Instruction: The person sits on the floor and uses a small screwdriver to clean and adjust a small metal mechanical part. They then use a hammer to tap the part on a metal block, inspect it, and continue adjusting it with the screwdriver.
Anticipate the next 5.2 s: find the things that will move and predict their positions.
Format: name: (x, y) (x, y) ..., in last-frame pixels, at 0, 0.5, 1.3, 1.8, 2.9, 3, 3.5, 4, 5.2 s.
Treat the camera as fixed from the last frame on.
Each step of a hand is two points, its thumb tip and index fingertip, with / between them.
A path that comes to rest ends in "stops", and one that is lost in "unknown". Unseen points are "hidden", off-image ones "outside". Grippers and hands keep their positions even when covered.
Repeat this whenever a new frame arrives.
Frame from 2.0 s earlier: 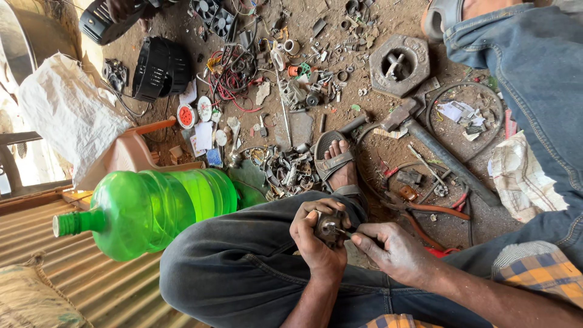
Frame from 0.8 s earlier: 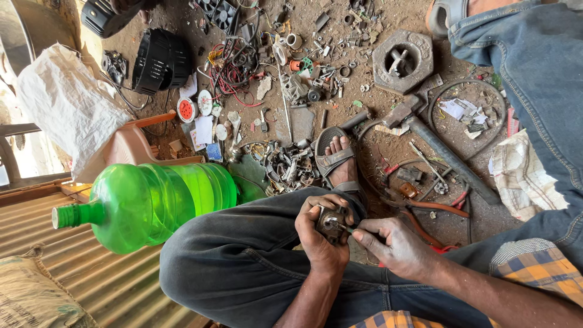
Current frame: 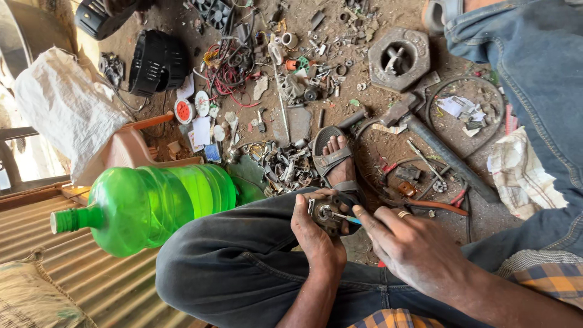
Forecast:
small square metal mechanical part: (330, 214) (333, 214) (328, 220) (314, 215) (321, 222) stops
small teal-handled screwdriver: (352, 220) (350, 221) (351, 225) (346, 227) (364, 229) (364, 228) (360, 230) (357, 229) (352, 230)
left hand: (296, 198)/(319, 199) (302, 201)/(325, 201) (311, 206)/(328, 206) (290, 202)/(308, 200) (291, 205)/(317, 206) (292, 205)/(317, 206) (297, 204)/(319, 203) (301, 207)/(316, 206) (301, 208)/(317, 208)
right hand: (377, 245)/(360, 211) (379, 244)/(352, 216) (361, 240)/(346, 221) (374, 254)/(355, 227) (383, 252)/(353, 225) (383, 253)/(354, 226) (383, 254)/(351, 221) (381, 251)/(347, 222) (360, 244)/(350, 210)

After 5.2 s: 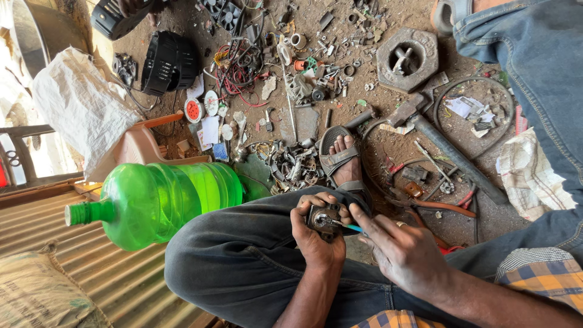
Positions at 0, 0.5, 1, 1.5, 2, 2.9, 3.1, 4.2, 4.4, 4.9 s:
small square metal mechanical part: (324, 220) (325, 216) (362, 223) (350, 237) (355, 260) (460, 233) (446, 244) (402, 231) (404, 225) (399, 217)
small teal-handled screwdriver: (355, 228) (429, 145) (399, 149) (388, 146) stops
left hand: (304, 205)/(320, 205) (300, 198)/(321, 198) (330, 195)/(363, 204) (294, 208)/(341, 212) (287, 204)/(359, 191) (429, 323)/(408, 174) (410, 306)/(377, 200) (371, 285)/(357, 178) (376, 286)/(357, 172) (378, 285)/(359, 183)
right hand: (363, 242)/(353, 208) (421, 153)/(424, 138) (406, 158)/(406, 153) (396, 195)/(374, 151) (377, 312)/(325, 256) (462, 274)/(494, 180) (470, 264)/(500, 181) (428, 243)/(455, 185) (431, 241)/(449, 173) (428, 240)/(444, 164)

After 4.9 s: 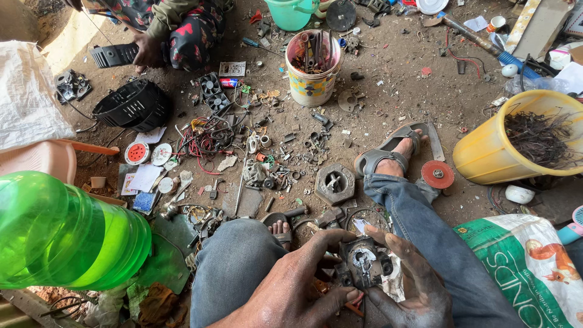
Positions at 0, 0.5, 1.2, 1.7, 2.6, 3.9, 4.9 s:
small square metal mechanical part: (363, 262) (365, 261) (359, 246) (385, 190) (376, 237) stops
small silvery metal fitting: (333, 181) (333, 181) (333, 181) (333, 181) (344, 185) (301, 205) (310, 210)
left hand: (351, 295)/(350, 235) (356, 288)/(354, 233) (357, 286)/(341, 240) (292, 233)/(275, 203) (346, 192)/(340, 189) (297, 202)/(301, 206) (304, 206)/(310, 211)
right hand: (366, 290)/(391, 238) (366, 295)/(395, 239) (361, 271)/(375, 234) (378, 203)/(390, 180) (365, 241)/(379, 230) (367, 247)/(378, 226) (371, 249)/(380, 225)

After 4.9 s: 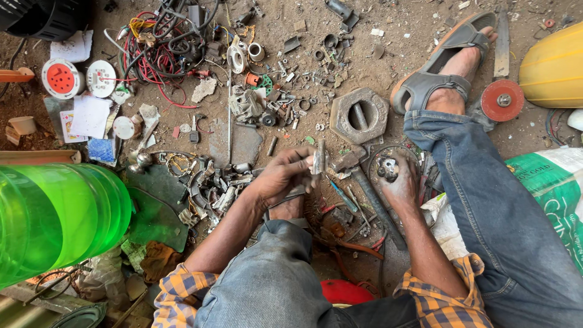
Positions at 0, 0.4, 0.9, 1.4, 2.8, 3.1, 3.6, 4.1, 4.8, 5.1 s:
small square metal mechanical part: (388, 169) (377, 126) (365, 110) (366, 109) (367, 104) stops
hammer with dark handle: (370, 193) (370, 193) (370, 193) (370, 193) (381, 188) (421, 211) (463, 208) (457, 210) (453, 209) (450, 207)
thick steel chisel: (301, 151) (301, 151) (301, 151) (301, 151) (304, 146) (297, 127) (342, 94) (353, 104) (349, 107) (362, 115)
small silvery metal fitting: (318, 159) (267, 135) (270, 140) stops
left hand: (311, 158)/(318, 163) (269, 134)/(269, 134) (267, 144)/(264, 137) (273, 148)/(265, 137) (297, 156)/(297, 145) (296, 134)/(293, 128) (357, 103)/(348, 77) (368, 111)/(364, 88) (366, 115)/(368, 104) (365, 123)/(375, 110)
right hand: (382, 179)/(395, 152) (364, 138)/(387, 105) (351, 124)/(375, 93) (353, 123)/(378, 93) (379, 207)/(385, 210) (412, 215)/(410, 209) (454, 218)/(442, 212) (450, 218)/(437, 211) (442, 216)/(434, 211) (441, 216)/(432, 210)

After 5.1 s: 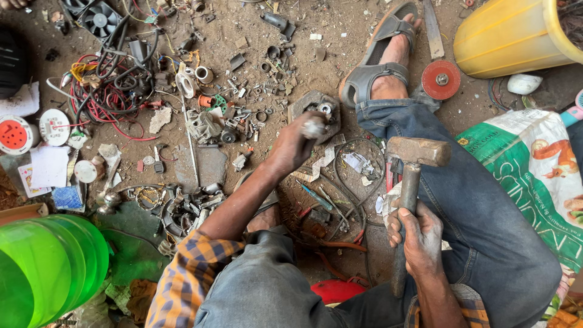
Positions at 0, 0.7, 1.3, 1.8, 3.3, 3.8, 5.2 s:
hammer with dark handle: (407, 200) (371, 190) (371, 188) (364, 185) (368, 167) hidden (308, 188)
thick steel chisel: (312, 128) (327, 134) (326, 133) (326, 136) (329, 119) (323, 117) (243, 171)
left hand: (318, 134)/(325, 121) (330, 144)/(336, 125) (329, 146)/(334, 121) (330, 148)/(334, 126) (335, 133)/(344, 112) (324, 129)/(328, 111) (246, 174)/(243, 153)
right hand: (401, 210)/(394, 206) (367, 201)/(379, 192) (373, 200)/(383, 202) (370, 198)/(385, 195) (368, 178)/(383, 187) (373, 166)/(382, 170) (317, 203)/(321, 192)

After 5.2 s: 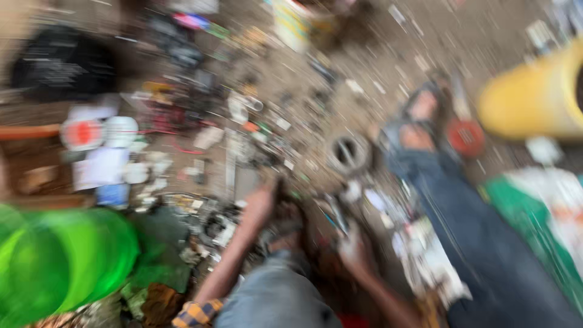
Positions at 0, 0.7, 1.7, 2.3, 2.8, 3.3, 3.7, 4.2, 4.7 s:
small square metal mechanical part: hidden (406, 205) (346, 223) (376, 215) hidden hidden hidden (345, 237) (365, 233)
hammer with dark handle: (337, 214) (333, 234) stops
thick steel chisel: (275, 190) (282, 173) (251, 173) stops
left hand: (278, 192)/(279, 172) (280, 192)/(281, 167) (255, 227)/(252, 219) (209, 253)/(194, 232) (232, 230)/(225, 216) (279, 210)/(278, 196) (276, 209)/(277, 196) (330, 236)/(332, 232) (269, 234)/(263, 227)
right hand: (340, 231)/(345, 221) (408, 213)/(407, 211) (332, 228)/(332, 216) (365, 224)/(365, 208) (486, 249)/(486, 241) (401, 204)/(400, 199) (389, 198)/(389, 198) (348, 236)/(346, 231) (352, 235)/(351, 224)

